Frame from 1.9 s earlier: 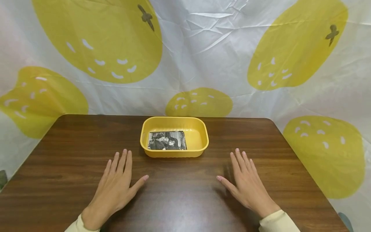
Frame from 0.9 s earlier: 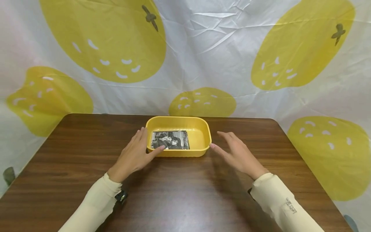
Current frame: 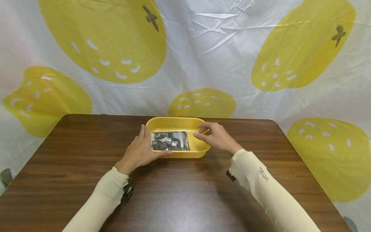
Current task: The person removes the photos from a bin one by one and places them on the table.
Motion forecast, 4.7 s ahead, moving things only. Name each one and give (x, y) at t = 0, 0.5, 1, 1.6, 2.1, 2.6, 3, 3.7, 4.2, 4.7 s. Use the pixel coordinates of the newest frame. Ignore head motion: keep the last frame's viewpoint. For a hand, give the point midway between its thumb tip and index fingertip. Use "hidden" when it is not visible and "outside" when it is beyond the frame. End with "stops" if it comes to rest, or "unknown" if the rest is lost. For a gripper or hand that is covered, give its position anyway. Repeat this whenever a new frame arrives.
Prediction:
black-and-white photo of people in dark coats: (169, 142) (169, 142) (169, 142) (169, 142) (169, 142) (169, 142) (170, 141) (170, 140) (175, 134) (188, 131)
right hand: (196, 130) (189, 132) (186, 133) (185, 133) (186, 133) (186, 131) (186, 131) (185, 133) (192, 125) (204, 122)

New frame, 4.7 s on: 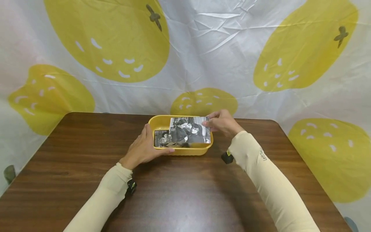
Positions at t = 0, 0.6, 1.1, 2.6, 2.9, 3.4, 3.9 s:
black-and-white photo of people in dark coats: (190, 130) (195, 156) (187, 176) (185, 177) stops
right hand: (205, 121) (211, 144) (205, 161) (203, 159) (201, 144) (193, 130) (190, 133)

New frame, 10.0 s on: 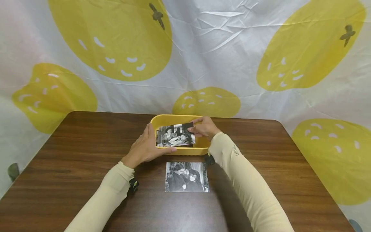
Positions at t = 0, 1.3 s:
black-and-white photo of a family group: (176, 135) (215, 139)
right hand: (191, 126) (228, 129)

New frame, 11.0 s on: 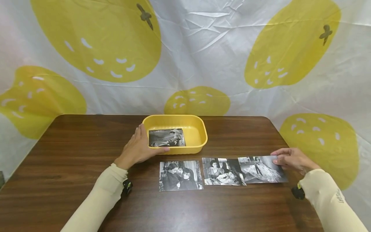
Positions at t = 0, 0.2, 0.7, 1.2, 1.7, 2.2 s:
right hand: (268, 157) (269, 158) (269, 160) (269, 161) (258, 140) (229, 120)

